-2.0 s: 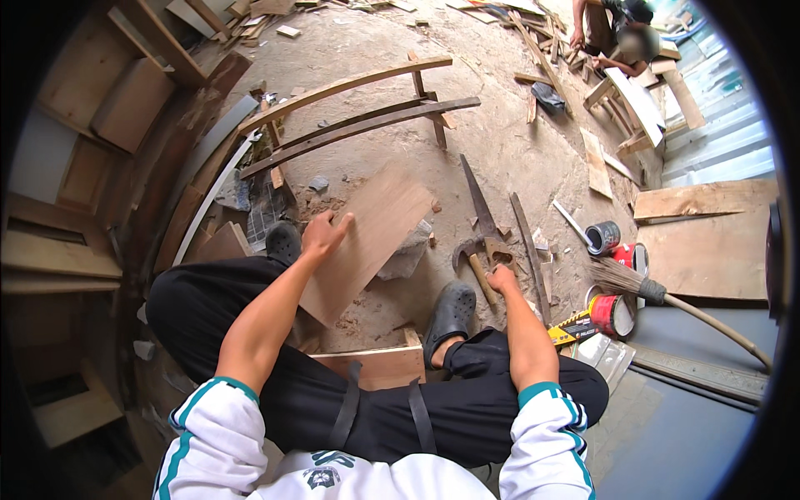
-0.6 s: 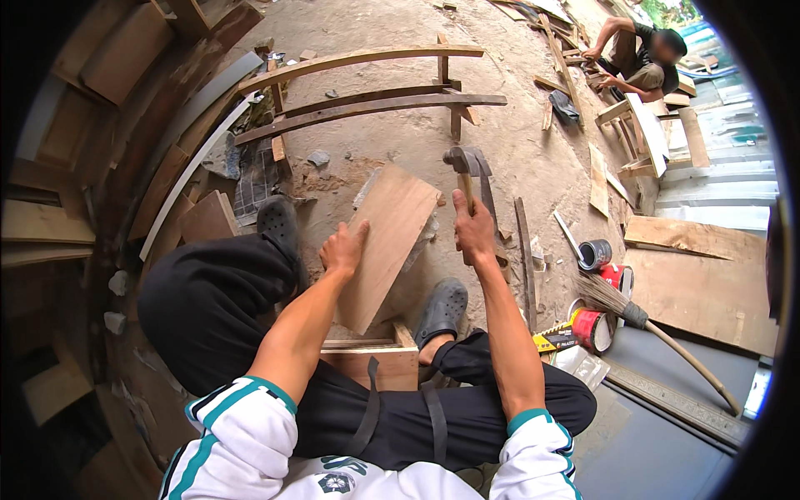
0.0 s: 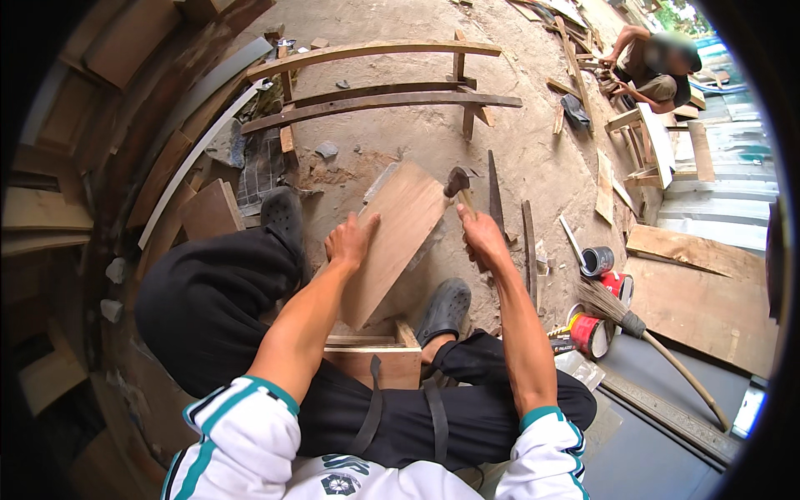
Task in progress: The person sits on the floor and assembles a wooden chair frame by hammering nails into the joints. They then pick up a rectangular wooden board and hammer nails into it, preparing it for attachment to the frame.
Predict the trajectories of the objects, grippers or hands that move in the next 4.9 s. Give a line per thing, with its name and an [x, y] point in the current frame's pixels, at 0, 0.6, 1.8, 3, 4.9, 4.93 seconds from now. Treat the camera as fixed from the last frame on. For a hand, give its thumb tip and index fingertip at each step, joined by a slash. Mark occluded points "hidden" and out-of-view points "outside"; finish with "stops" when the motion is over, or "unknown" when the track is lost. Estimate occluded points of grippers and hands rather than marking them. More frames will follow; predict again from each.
claw hammer with wooden handle: [466, 205] [439, 222] [499, 195] [473, 222] [465, 193] [464, 192]
right hand: [462, 203]/[466, 224] [436, 230]/[451, 235] [495, 194]/[481, 215] [477, 221]/[453, 238] [463, 198]/[480, 228] [462, 200]/[480, 229]

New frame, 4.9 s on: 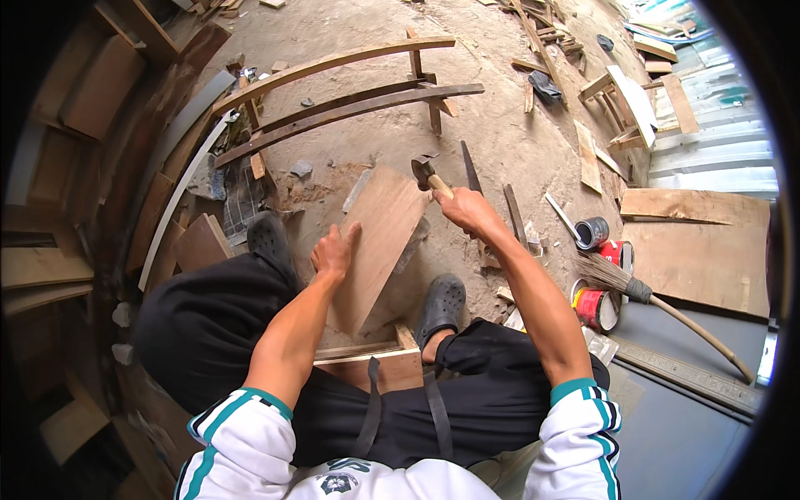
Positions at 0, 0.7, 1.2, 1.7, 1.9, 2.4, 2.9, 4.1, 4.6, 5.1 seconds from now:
claw hammer with wooden handle: [439, 186] [451, 176] [461, 188] [451, 222] [440, 219] [463, 228] [458, 228] [459, 232] [460, 240] [467, 240]
right hand: [437, 194]/[461, 220] [451, 182]/[462, 202] [455, 200]/[465, 211] [447, 227]/[459, 230] [437, 230]/[454, 236] [457, 233]/[455, 243] [454, 231]/[445, 248] [451, 232]/[448, 240] [454, 238]/[465, 239] [461, 241]/[472, 239]

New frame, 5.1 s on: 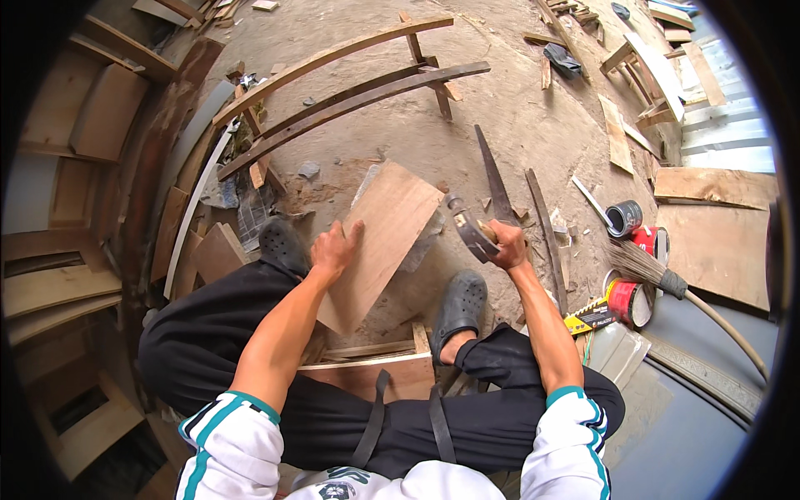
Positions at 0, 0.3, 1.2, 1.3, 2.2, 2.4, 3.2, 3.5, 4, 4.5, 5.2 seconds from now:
rectangular plywood board: [375, 244] [378, 243] [378, 243] [380, 242] [387, 234] [389, 231] [397, 238] [397, 248] [393, 234] [391, 223] [363, 208]
claw hammer with wooden handle: [481, 234] [483, 225] [489, 208] [485, 212] [524, 214] [543, 226] [466, 319] [472, 329] [478, 300] [474, 247] [538, 256]
left hand: [360, 224]/[340, 234] [360, 223]/[340, 235] [361, 224]/[341, 232] [362, 221]/[342, 230] [372, 218]/[349, 214] [371, 215]/[356, 220] [396, 215]/[394, 244] [398, 223]/[390, 250] [390, 209]/[387, 239] [386, 195]/[403, 228] [363, 182]/[383, 198]
right hand: [474, 234]/[487, 232] [471, 227]/[483, 228] [494, 213]/[472, 235] [484, 218]/[465, 240] [508, 222]/[519, 240] [525, 240]/[534, 252] [472, 364]/[479, 333] [489, 374]/[491, 337] [482, 348]/[485, 304] [471, 299]/[479, 276] [527, 278]/[534, 277]

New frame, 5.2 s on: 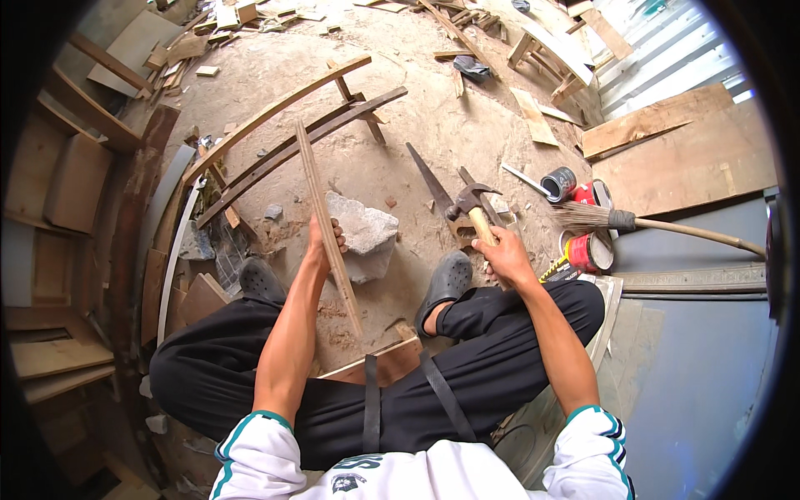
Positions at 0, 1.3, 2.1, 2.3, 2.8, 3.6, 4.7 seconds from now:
rectangular plywood board: [328, 230] [333, 218] [325, 233] [325, 253] [315, 248] [318, 244] [324, 248]
claw hammer with wooden handle: [481, 225] [435, 264] [437, 211] [426, 202] [408, 194] [420, 209] [421, 200]
left hand: [324, 208]/[343, 218] [301, 208]/[313, 222] [311, 239]/[298, 267] [316, 245]/[293, 277] [323, 235]/[272, 264] [354, 235]/[326, 235] [355, 232]/[334, 230]
right hand: [477, 244]/[484, 245] [447, 275]/[458, 266] [416, 226]/[426, 232] [405, 215]/[410, 222] [390, 202]/[391, 209] [409, 230]/[417, 218] [410, 218]/[418, 217]

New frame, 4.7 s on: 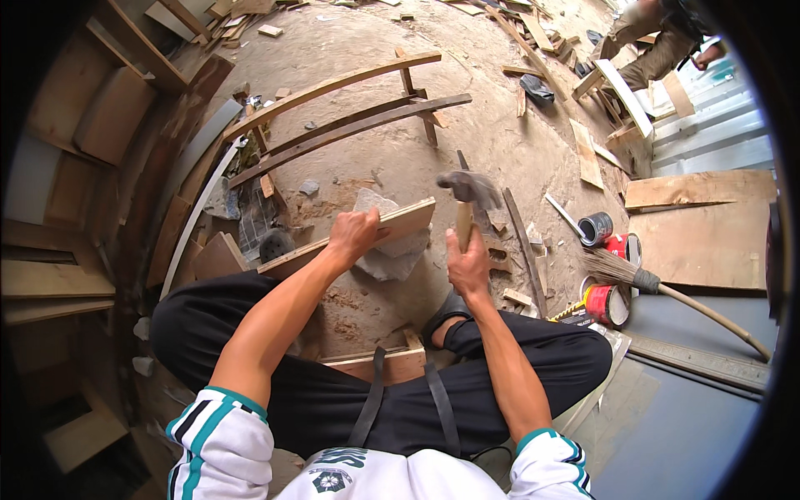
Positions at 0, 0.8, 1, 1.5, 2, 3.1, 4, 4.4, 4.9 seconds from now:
claw hammer with wooden handle: [464, 216] [466, 212] [465, 206] [461, 219] [481, 236] [458, 239] [455, 228] [451, 232] [449, 234]
left hand: [388, 230]/[368, 223] [390, 237]/[369, 230] [389, 238]/[369, 232] [391, 241]/[375, 235] [387, 243]/[388, 235] [356, 223]/[326, 211] [360, 230]/[343, 220] [353, 234]/[333, 225] [354, 234]/[336, 226]
right hand: [449, 232]/[457, 233] [452, 229]/[459, 226] [454, 223]/[462, 221] [452, 235]/[460, 236] [469, 247]/[474, 255] [450, 251]/[455, 256] [444, 238]/[449, 249] [436, 243]/[445, 247] [432, 245]/[438, 252]

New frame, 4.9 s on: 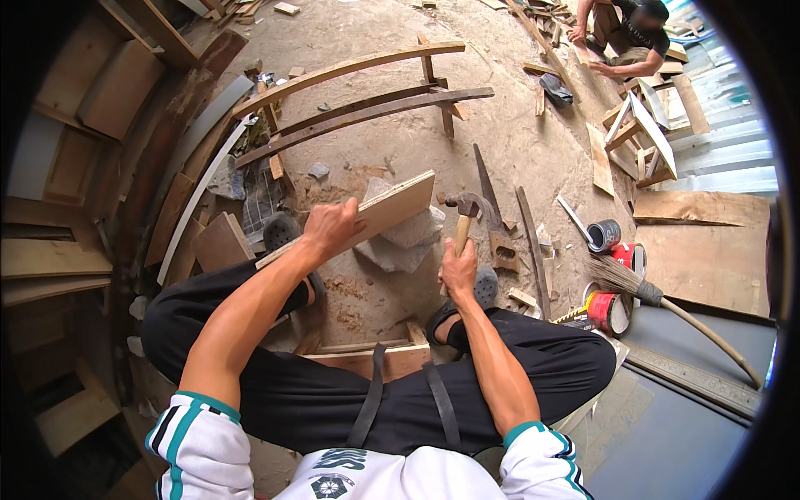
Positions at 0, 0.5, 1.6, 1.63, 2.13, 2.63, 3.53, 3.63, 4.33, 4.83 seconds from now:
rectangular plywood board: [356, 219] [354, 221] [384, 241] [378, 240] [368, 224] [357, 220] stops
claw hammer with wooden handle: [462, 230] [469, 231] [480, 217] [475, 213] [466, 204] [494, 215] [493, 214] [489, 220] [469, 219] [482, 221]
left hand: [365, 223]/[347, 214] [360, 195]/[332, 202] [386, 224]/[375, 241] [385, 222]/[371, 239] [398, 229]/[376, 213] [375, 223]/[364, 214] stops
right hand: [444, 240]/[449, 248] [458, 234]/[459, 243] [454, 224]/[461, 222] [453, 223]/[461, 221] [444, 204]/[451, 208] [477, 221]/[480, 227] [477, 231]/[482, 229] [471, 236]/[477, 233] [463, 241]/[476, 228] [472, 246]/[486, 231]

